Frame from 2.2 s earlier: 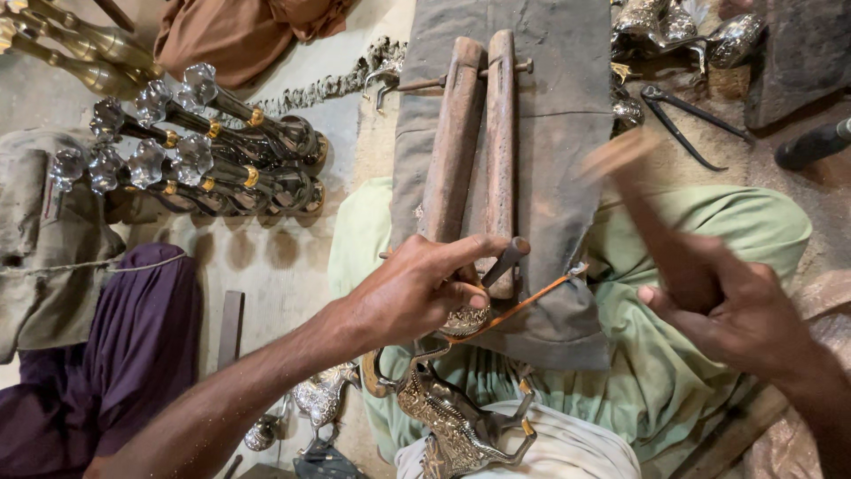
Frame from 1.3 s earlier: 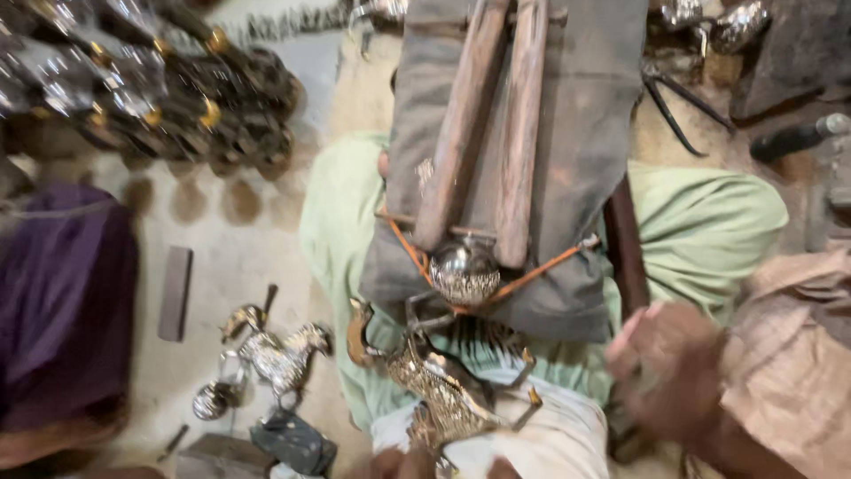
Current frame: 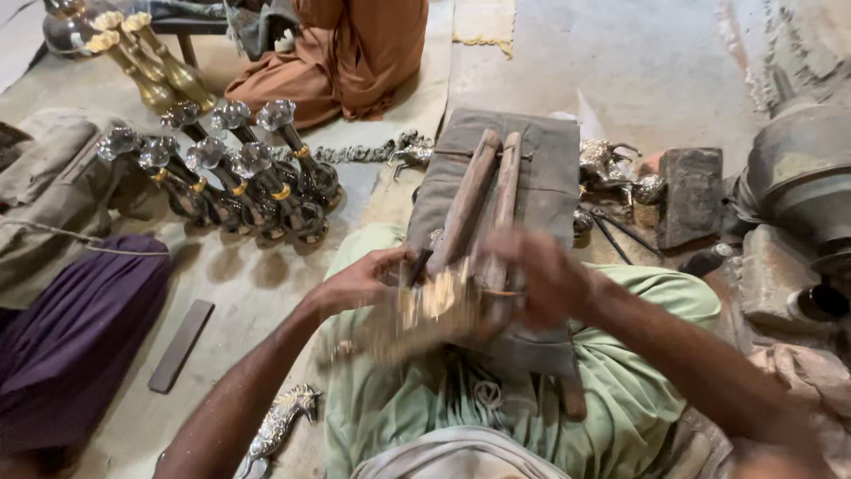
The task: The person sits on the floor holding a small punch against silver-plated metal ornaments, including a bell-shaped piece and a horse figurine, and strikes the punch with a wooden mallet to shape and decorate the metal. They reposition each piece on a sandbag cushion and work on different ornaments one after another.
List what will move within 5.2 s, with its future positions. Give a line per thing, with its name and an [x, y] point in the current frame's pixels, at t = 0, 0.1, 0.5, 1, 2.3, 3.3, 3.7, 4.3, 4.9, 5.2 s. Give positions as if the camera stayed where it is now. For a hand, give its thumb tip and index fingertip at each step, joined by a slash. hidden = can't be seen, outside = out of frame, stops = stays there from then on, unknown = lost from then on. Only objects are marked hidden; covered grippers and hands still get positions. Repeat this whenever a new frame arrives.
silver horse figurine on ball base: [423, 317] [429, 214] [495, 154] [504, 160] [501, 177] stops
small dark metal punch: [419, 266] [416, 263] [407, 249] [444, 258] [534, 269] [535, 275] [536, 272] [532, 274] [535, 267] [537, 268]
wooden mallet stick: [573, 397] [573, 397] [573, 397] [573, 397] [649, 297] [709, 300] [632, 295] [623, 294] [758, 281] [709, 268]
orange cord: [495, 293] [495, 293] [438, 253] [482, 285] [532, 278] stops
left hand: [422, 293]/[436, 273] [426, 275]/[436, 266] [414, 280]/[418, 249] [432, 280]/[449, 250] [493, 296]/[539, 263] [490, 299]/[537, 263] [490, 298]/[539, 261] [490, 293]/[536, 257] [493, 289]/[540, 255] [496, 287]/[545, 251]
right hand: [477, 331]/[477, 255] [477, 226]/[490, 179] [531, 164]/[553, 152] [550, 196]/[567, 188] [595, 363]/[618, 340] [639, 342]/[670, 315] [636, 328]/[659, 314] [638, 318]/[667, 324] [665, 309]/[686, 310] [665, 305]/[685, 298]

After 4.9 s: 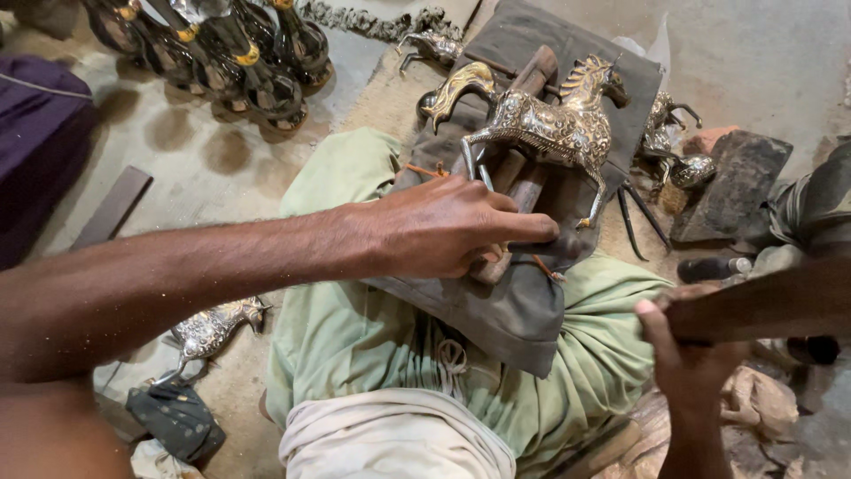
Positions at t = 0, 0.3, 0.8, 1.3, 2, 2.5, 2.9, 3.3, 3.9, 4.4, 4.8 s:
small dark metal punch: [543, 242] [546, 246] [557, 243] [562, 243] [574, 244] [575, 241] [576, 233] [571, 226] [565, 222] [560, 213] [560, 204]
wooden mallet stick: [758, 306] [715, 281] [671, 272] [788, 263] [843, 283] [848, 256] outside [804, 212] [746, 209] [763, 177] outside
left hand: [486, 253]/[554, 232] [490, 252]/[562, 230] [494, 251]/[566, 228] [494, 249]/[575, 219] [508, 253]/[588, 220] [512, 249]/[601, 214] [507, 248]/[590, 203] [510, 245]/[583, 201] [520, 245]/[577, 187] [519, 235]/[568, 180] [536, 243]/[572, 173]
right hand: [649, 303]/[670, 310] [655, 304]/[678, 302] [698, 303]/[724, 308] [706, 299]/[737, 294] [751, 290]/[787, 286] [785, 291]/[815, 284] [795, 293]/[821, 265] [800, 279]/[834, 261] outside outside outside

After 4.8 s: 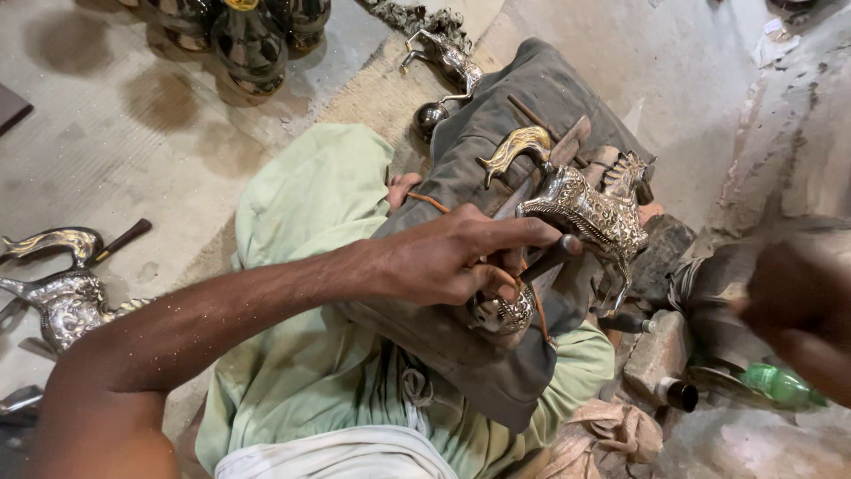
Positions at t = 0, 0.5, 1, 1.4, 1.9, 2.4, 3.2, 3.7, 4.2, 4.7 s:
silver horse figurine on ball base: [589, 213] [589, 213] [589, 213] [589, 213] [589, 213] [589, 213] [589, 213] [589, 213] [641, 200] [730, 167]
small dark metal punch: [548, 259] [543, 257] [540, 249] [532, 246] [524, 241] [514, 236] [515, 236] [431, 119] [537, 42] [695, 41]
wooden mallet stick: [791, 266] [688, 247] [707, 213] [684, 221] [681, 208] [688, 178] [725, 90] [692, 154] [674, 215] [681, 134]
left hand: [517, 289]/[565, 235] [518, 289]/[562, 225] [515, 287]/[545, 224] [504, 276]/[537, 221] [505, 290]/[532, 222] [503, 287]/[526, 220] [508, 282]/[529, 226] [469, 165]/[460, 129] [552, 58]/[565, 74] [679, 118]/[676, 119]
right hand: [762, 326]/[737, 280] [763, 303]/[745, 255] [767, 278]/[754, 229] [764, 268]/[759, 221] [758, 259]/[759, 233] [759, 253]/[758, 230] [760, 226]/[779, 201] [696, 271]/[703, 228] [609, 275]/[620, 249] [605, 178]/[614, 162]

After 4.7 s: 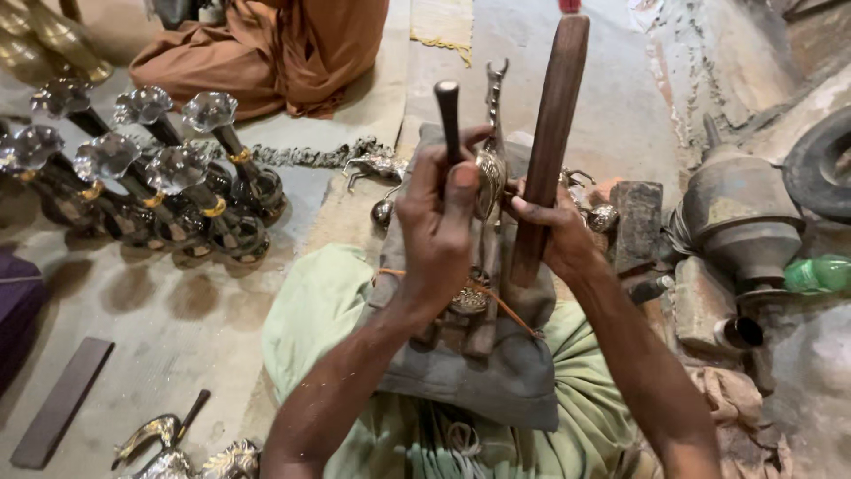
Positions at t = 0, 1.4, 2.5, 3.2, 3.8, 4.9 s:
silver horse figurine on ball base: [488, 184] [501, 197] stops
small dark metal punch: [449, 122] [479, 121] [513, 288] [510, 291] [515, 288] [524, 286]
wooden mallet stick: [549, 146] [580, 219] [655, 314] [695, 317] [631, 308] [653, 291]
left hand: [470, 164]/[480, 161] [497, 157]/[498, 138] [470, 307]/[515, 271] [463, 317]/[515, 276] [476, 309]/[520, 269] [473, 313]/[528, 265]
right hand: [518, 204]/[521, 188] [547, 274]/[566, 255] [611, 348]/[643, 330] [631, 353]/[662, 346] [655, 340]/[686, 320] [725, 331]/[741, 321]

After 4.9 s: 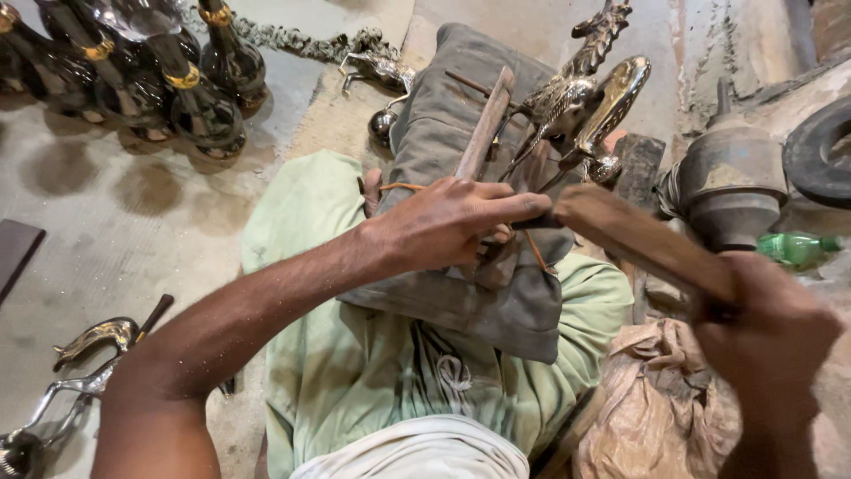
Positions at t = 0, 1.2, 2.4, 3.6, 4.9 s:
small dark metal punch: [536, 222] [536, 220] [531, 217] [508, 207] [502, 206]
wooden mallet stick: [648, 246] [684, 231] [808, 204] [672, 218] [693, 171]
left hand: [473, 245]/[547, 200] [483, 231]/[549, 198] [477, 225]/[541, 200] [496, 229]/[518, 187] [494, 225]/[509, 183]
right hand: [706, 290]/[725, 283] [726, 260]/[761, 246] [758, 248]/[762, 220] [771, 249]/[774, 206] [791, 233]/[781, 206]

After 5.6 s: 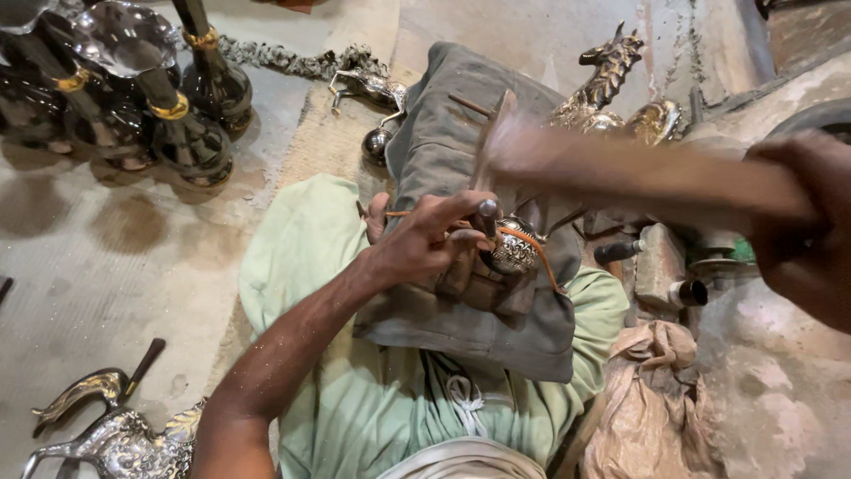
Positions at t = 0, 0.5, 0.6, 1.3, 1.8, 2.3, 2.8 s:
silver horse figurine on ball base: [588, 117] [588, 117] [588, 117] [588, 117] [588, 117] [588, 117] [602, 149]
small dark metal punch: [487, 220] [479, 219] [477, 225] [465, 224] [456, 228] [438, 165] [447, 174]
wooden mallet stick: [652, 180] [620, 169] [596, 204] [577, 201] [556, 201] [698, 98] [743, 149]
left hand: [480, 239]/[498, 203] [480, 235]/[495, 199] [480, 237]/[498, 200] [463, 234]/[484, 195] [464, 237]/[471, 204] [470, 190]/[446, 151] [484, 185]/[451, 158]
right hand: [754, 228]/[728, 181] [725, 225]/[701, 173] [728, 222]/[698, 173] [694, 229]/[677, 185] [692, 227]/[672, 189] [624, 168]/[638, 156] [569, 235]/[609, 191]

